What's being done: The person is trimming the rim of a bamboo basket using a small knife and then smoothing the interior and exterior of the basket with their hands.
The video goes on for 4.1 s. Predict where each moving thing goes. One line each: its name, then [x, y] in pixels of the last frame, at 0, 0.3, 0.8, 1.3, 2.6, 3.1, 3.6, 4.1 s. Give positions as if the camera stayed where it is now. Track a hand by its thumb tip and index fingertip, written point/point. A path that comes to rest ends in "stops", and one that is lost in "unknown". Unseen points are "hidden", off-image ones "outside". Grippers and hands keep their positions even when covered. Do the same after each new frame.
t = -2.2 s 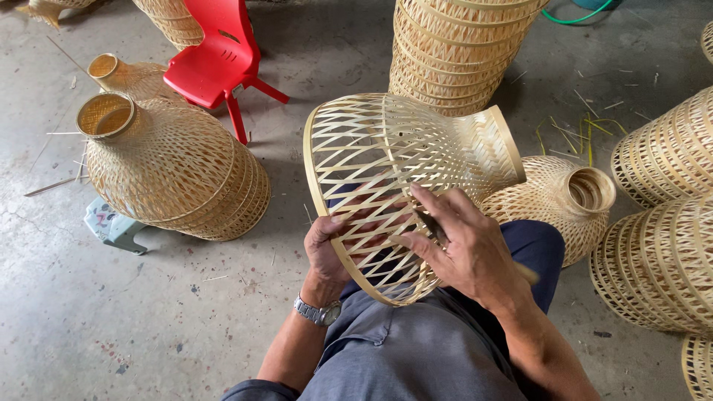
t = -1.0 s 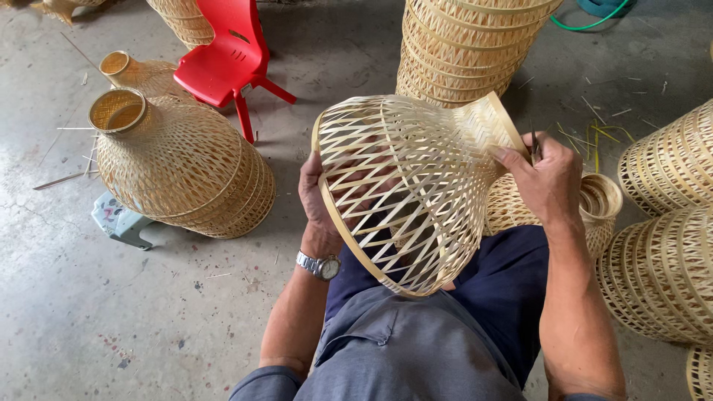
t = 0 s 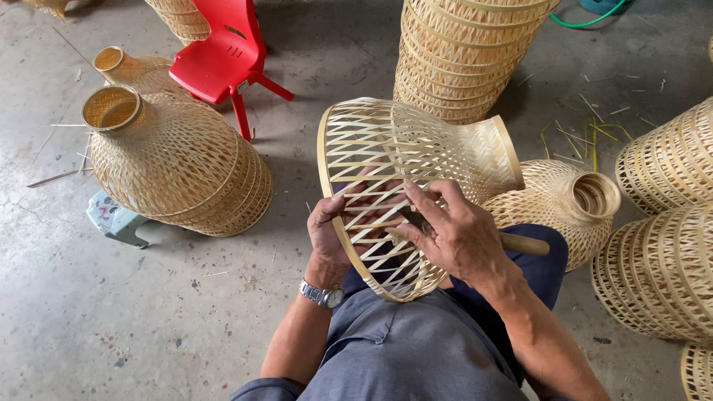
open-weave bamboo basket: [410, 178] [403, 180] [393, 182] [392, 184] [385, 182] [384, 184] stops
wooden-handled knife: [418, 221] [411, 227] [408, 229] [400, 231] [410, 235] [402, 245] [400, 245] [397, 240]
left hand: [338, 197]/[379, 165] [336, 207]/[377, 170] [339, 213]/[373, 174] [338, 213]/[370, 176] [325, 215]/[360, 177] [326, 219]/[359, 179] [326, 219]/[363, 189] [325, 225]/[358, 182]
right hand: [396, 235]/[405, 186] [393, 241]/[404, 187] [394, 245]/[405, 189] [383, 252]/[402, 190] [391, 250]/[400, 198] [378, 266]/[392, 202] [378, 267]/[395, 200] [372, 263]/[390, 195]

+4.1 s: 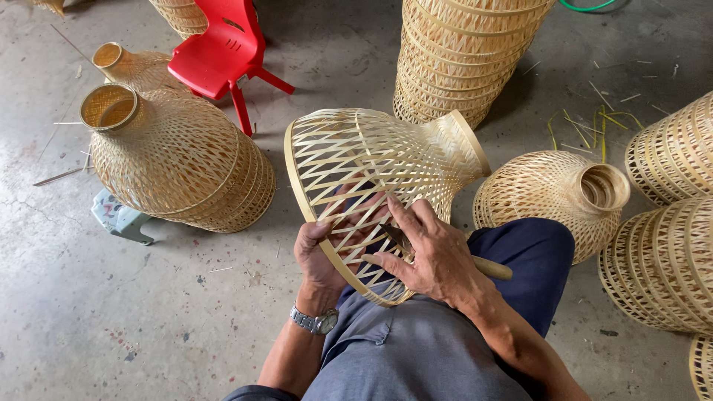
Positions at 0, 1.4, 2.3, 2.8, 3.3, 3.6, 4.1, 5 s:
wooden-handled knife: [398, 237] [397, 231] [418, 231] [432, 238] [419, 233] [412, 229] [413, 222] [424, 209]
left hand: [324, 222]/[358, 178] [315, 216]/[355, 180] [315, 216]/[345, 174] [309, 210]/[343, 172] [311, 216]/[346, 178] [313, 218]/[349, 179] [318, 225]/[362, 186] [334, 218]/[372, 186]
right hand: [373, 261]/[391, 192] [371, 255]/[385, 190] [390, 248]/[400, 189] [401, 247]/[403, 222] [383, 249]/[401, 212] [380, 252]/[400, 213] [385, 250]/[406, 215] [392, 234]/[414, 188]

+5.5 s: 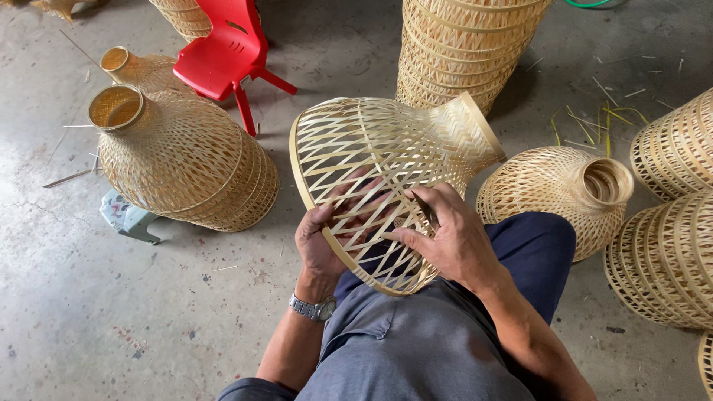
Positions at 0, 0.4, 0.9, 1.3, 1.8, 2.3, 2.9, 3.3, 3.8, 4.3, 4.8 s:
open-weave bamboo basket: [388, 175] [387, 176] [389, 176] [382, 177] [379, 180] [378, 183] [392, 183] [420, 176] [431, 183] [424, 178] [419, 184]
wooden-handled knife: [427, 212] [429, 213] [434, 222] [448, 229] [423, 227] [412, 235] [502, 156] [529, 155] [538, 187] [537, 185] [532, 189]
left hand: [327, 208]/[364, 172] [325, 205]/[362, 172] [326, 207]/[363, 172] [311, 198]/[350, 165] [312, 204]/[351, 168] [312, 213]/[339, 176] [308, 177]/[345, 151] [340, 202]/[363, 189] [346, 192]/[355, 188] [329, 207]/[387, 183] [333, 195]/[386, 177]
right hand: [393, 237]/[411, 194] [391, 239]/[410, 194] [395, 240]/[412, 203] [403, 241]/[420, 204] [387, 247]/[411, 209] [379, 257]/[402, 216] [468, 165]/[493, 162] [492, 155]/[511, 165] [508, 186]/[518, 184] [506, 182]/[511, 183] [501, 182]/[526, 171]

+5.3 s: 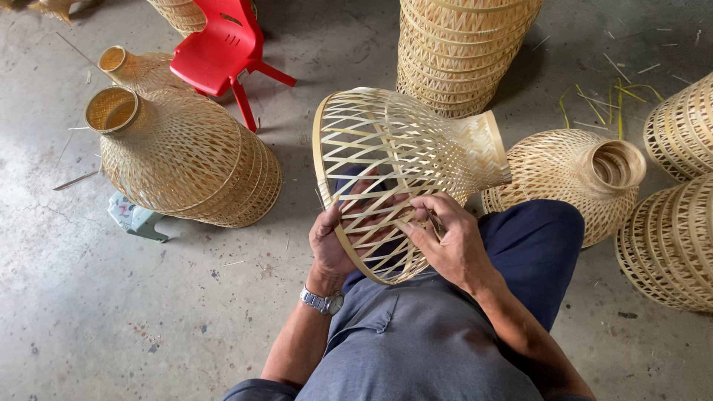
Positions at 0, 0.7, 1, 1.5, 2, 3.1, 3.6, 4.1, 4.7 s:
open-weave bamboo basket: [403, 169] [402, 170] [396, 170] [386, 172] [380, 174] [398, 170] [438, 160] [446, 124] [446, 127]
wooden-handled knife: [435, 225] [421, 227] [418, 228] [411, 224] [437, 224] [528, 168] [565, 181] [569, 186] [557, 200]
left hand: [333, 203]/[378, 171] [337, 214]/[373, 189] [338, 224]/[367, 182] [337, 222]/[356, 174] [314, 196]/[343, 157] [325, 211]/[363, 167] [350, 180]/[358, 168] [339, 162]/[350, 150] [340, 165]/[345, 144]
right hand: [404, 225]/[411, 203] [395, 237]/[411, 187] [391, 242]/[410, 186] [386, 242]/[401, 184] [408, 224]/[411, 206] [492, 167]/[531, 139] [527, 174]/[539, 173] [533, 172]/[542, 177] [521, 190]/[538, 195]

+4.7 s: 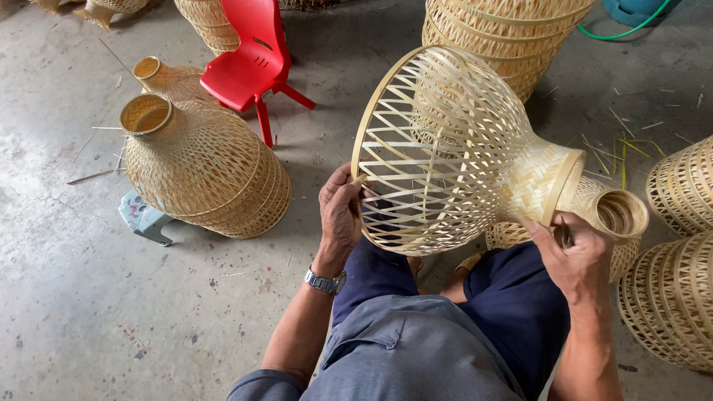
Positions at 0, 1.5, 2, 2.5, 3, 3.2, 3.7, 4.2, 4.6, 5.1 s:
open-weave bamboo basket: [462, 156] [487, 129] [490, 121] [543, 149] [595, 153] [586, 148] [577, 145] [565, 142] [551, 142] [551, 142]
wooden-handled knife: [565, 235] [552, 239] [565, 234] [528, 243] [495, 252] [486, 252] stops
left hand: [358, 182]/[365, 163] [375, 173]/[381, 165] [364, 169]/[377, 154] [380, 166]/[373, 138] [405, 162]/[382, 118] [414, 162]/[384, 114] [416, 169]/[383, 117] [390, 164]/[363, 121] [381, 168]/[358, 127] [383, 165]/[356, 126]
right hand: [530, 222]/[546, 228] [541, 211]/[536, 219] [541, 212]/[544, 221] [594, 208]/[588, 198] [569, 183]/[559, 177] [568, 177]/[559, 171] [560, 177]/[550, 173] [566, 176]/[556, 171] [579, 176]/[568, 172] [574, 183]/[564, 180]

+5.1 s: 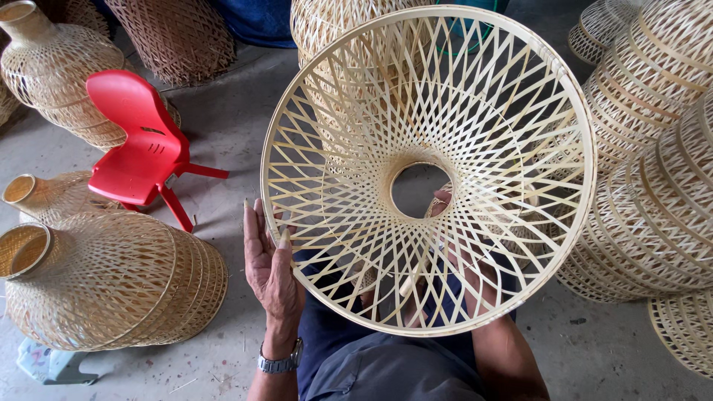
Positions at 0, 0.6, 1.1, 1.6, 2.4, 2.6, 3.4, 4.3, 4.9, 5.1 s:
open-weave bamboo basket: [428, 172] [403, 178] [409, 171] [359, 170] [360, 220] [358, 219] [340, 172] [334, 114] [270, 107] [263, 111]
wooden-handled knife: [412, 281] hidden hidden [448, 189] [478, 162] [479, 162] [407, 81] [459, 108] [500, 155] [486, 233]
left hand: [284, 238]/[248, 207] [301, 216]/[293, 180] [316, 187]/[324, 173] [285, 214]/[290, 199] [275, 235]/[282, 220] [271, 236]/[281, 223] [348, 258]/[343, 243] [377, 219]/[411, 211] [342, 195]/[326, 162] [341, 193]/[324, 161]
right hand: [463, 197]/[455, 196] [487, 197]/[480, 197] [510, 217]/[510, 218] [447, 199]/[444, 167] [352, 176]/[309, 160] [366, 172]/[324, 159] [393, 93]/[423, 118] [455, 101]/[456, 88] [510, 177]/[496, 143] [421, 210]/[423, 166]

